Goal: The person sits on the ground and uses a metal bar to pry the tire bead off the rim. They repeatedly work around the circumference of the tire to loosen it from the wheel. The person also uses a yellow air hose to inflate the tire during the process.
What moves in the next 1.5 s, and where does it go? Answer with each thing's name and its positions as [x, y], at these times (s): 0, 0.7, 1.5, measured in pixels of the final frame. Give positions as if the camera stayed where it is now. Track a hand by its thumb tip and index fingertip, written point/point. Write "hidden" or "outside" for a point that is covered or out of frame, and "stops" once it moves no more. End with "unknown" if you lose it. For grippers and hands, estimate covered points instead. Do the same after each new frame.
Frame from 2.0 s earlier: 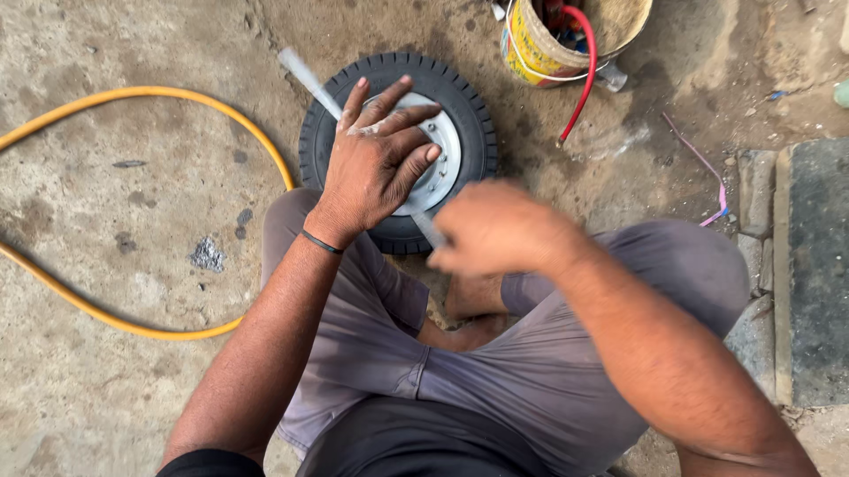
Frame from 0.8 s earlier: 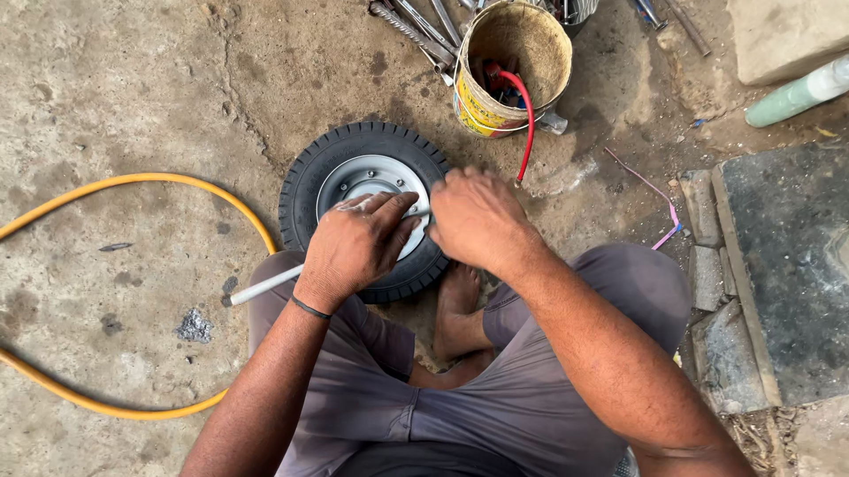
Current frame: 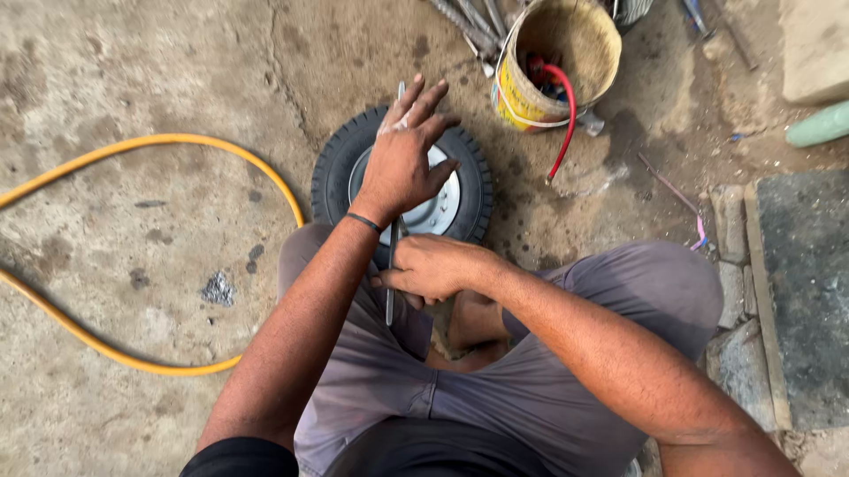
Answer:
metal T-handle socket wrench: [395, 212] [360, 152] [413, 103]
left hand: [453, 167]/[455, 122] [313, 218]/[306, 214] [315, 217]/[312, 216]
right hand: [378, 288]/[425, 301] [387, 209]/[393, 205] [415, 122]/[421, 116]

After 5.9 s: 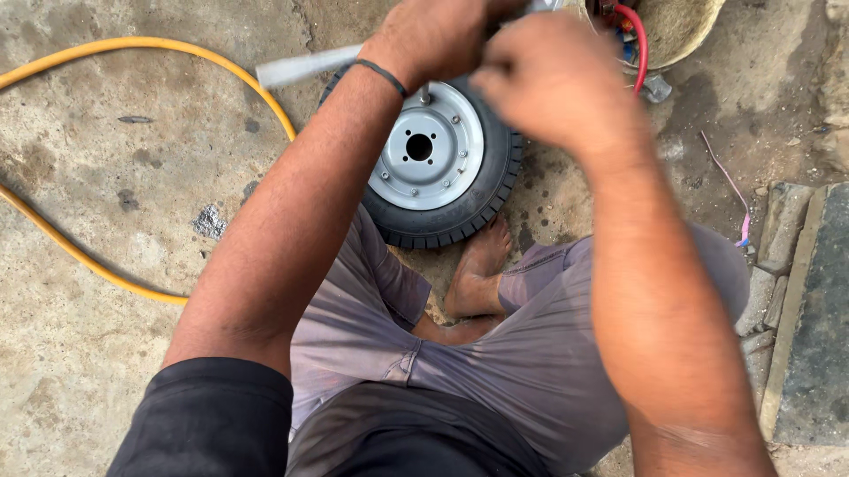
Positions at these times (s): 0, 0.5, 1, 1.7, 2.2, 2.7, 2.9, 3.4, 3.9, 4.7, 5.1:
metal T-handle socket wrench: [405, 42] [432, 64] [460, 77] outside [472, 48] [414, 57] [453, 33] outside [454, 26] [459, 41] [433, 21]
right hand: [480, 79]/[496, 71] [458, 88]/[473, 77] [447, 137]/[456, 120] [452, 111]/[464, 87] [421, 161]/[432, 154] [519, 77]/[541, 56] [411, 169]/[426, 170] [499, 68]/[508, 43] [525, 63]/[551, 42] [472, 113]/[473, 142] [430, 86]/[427, 130]

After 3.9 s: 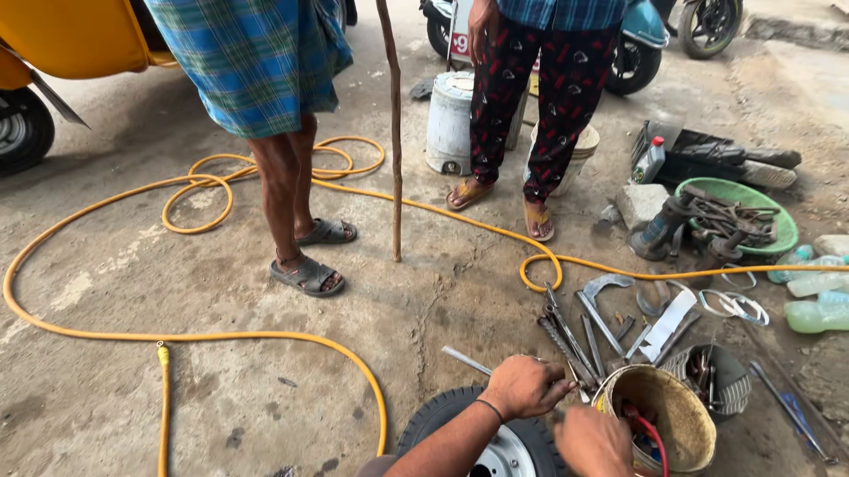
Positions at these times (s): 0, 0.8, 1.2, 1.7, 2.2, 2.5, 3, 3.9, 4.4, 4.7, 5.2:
metal T-handle socket wrench: [517, 387] [519, 396] [508, 379] [560, 396] [565, 400] [546, 409] [553, 429] [562, 460] [541, 432] [509, 421] [510, 406]
left hand: [570, 388]/[550, 387] [561, 382]/[556, 371] [552, 375]/[556, 359] [406, 412]/[401, 404] [414, 419]/[409, 412] [509, 420]/[491, 397] [585, 453]/[594, 439] [580, 419]/[587, 372] [570, 440]/[584, 436] [556, 402]/[550, 394] [550, 374]/[548, 362]
right hand: [561, 424]/[578, 417] [521, 448]/[519, 473] [502, 413]/[493, 442] [576, 443]/[568, 449] [579, 443]/[576, 452] [565, 461]/[566, 471] outside outside [604, 450]/[616, 391] [575, 476]/outside [526, 460]/outside

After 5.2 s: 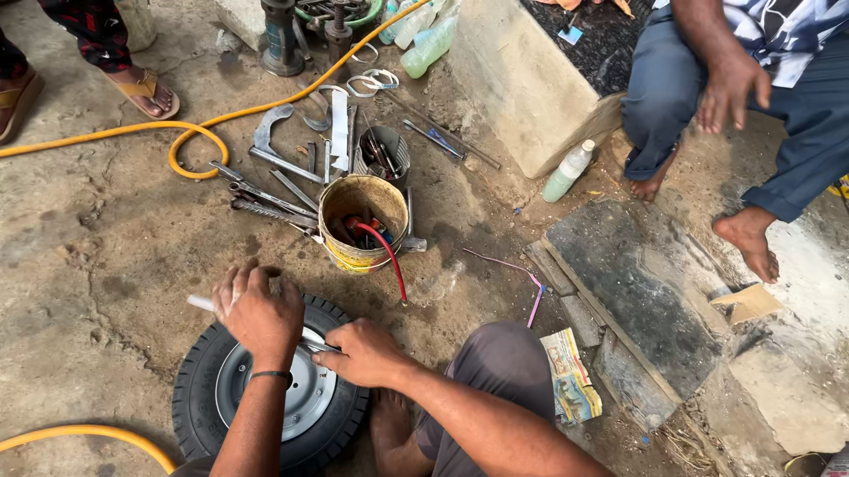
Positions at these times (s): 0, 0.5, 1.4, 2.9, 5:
metal T-handle socket wrench: [272, 330] [311, 332] [321, 317] [214, 383] [202, 407]
left hand: [287, 272]/[278, 262] [325, 266]/[314, 240] [204, 424]/[200, 423] [179, 405]/[183, 389] [221, 329]/[215, 321]
right hand: [317, 357]/[340, 359] [312, 357]/[316, 368] [285, 339]/[312, 322] [191, 363]/[204, 374] [267, 331]/[277, 315]

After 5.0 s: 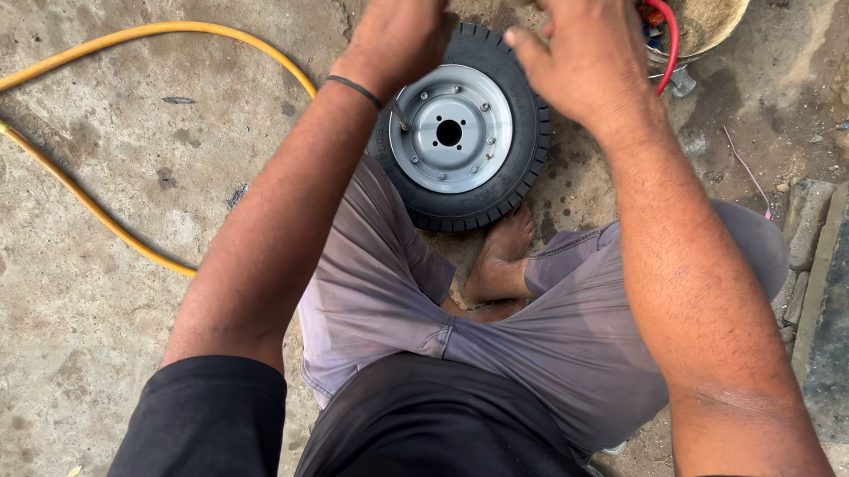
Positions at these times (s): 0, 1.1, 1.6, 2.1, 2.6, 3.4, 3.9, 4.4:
metal T-handle socket wrench: [398, 99] [396, 102] [450, 65] [406, 73] [409, 67] [436, 122] [445, 122] [386, 124]
left hand: [454, 17]/[452, 2] [464, 53]/[468, 10] [453, 50]/outside [471, 6]/outside [499, 45]/[490, 1] [413, 165]/[421, 133] [406, 125]/[417, 105] [468, 173]/[449, 152]
right hand: [509, 53]/[531, 37] [500, 145]/[519, 140] [492, 98]/[494, 43] [489, 118]/[526, 97] [431, 144]/[447, 171] [469, 211]/[473, 247] [447, 199]/[452, 224] [640, 118]/[647, 113]

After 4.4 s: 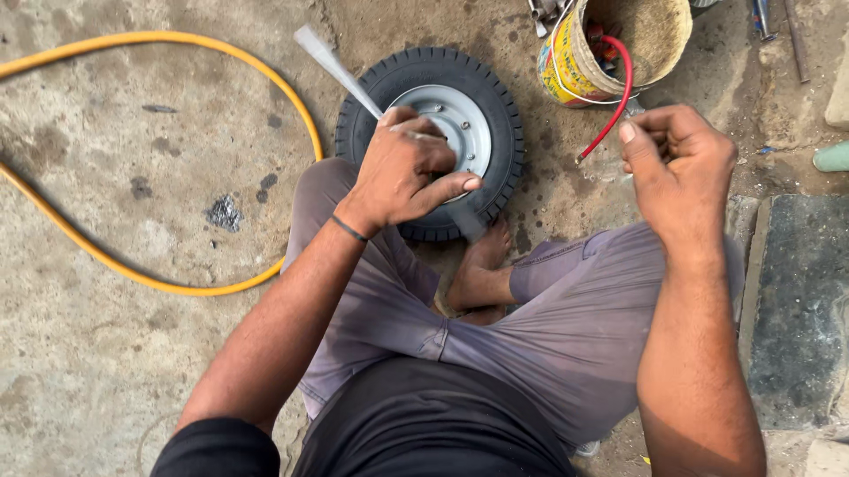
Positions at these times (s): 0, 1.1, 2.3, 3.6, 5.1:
metal T-handle socket wrench: [394, 135] [397, 164] [393, 164] [421, 120] [417, 117]
left hand: [468, 180]/[450, 162] [458, 142]/[453, 126] [461, 142]/[458, 115] [465, 134]/[449, 114] [436, 127]/[435, 73]
right hand: [612, 132]/[617, 128] [563, 169]/[570, 163] [559, 183]/[566, 170] [554, 190]/[563, 173] [551, 201]/[560, 182]

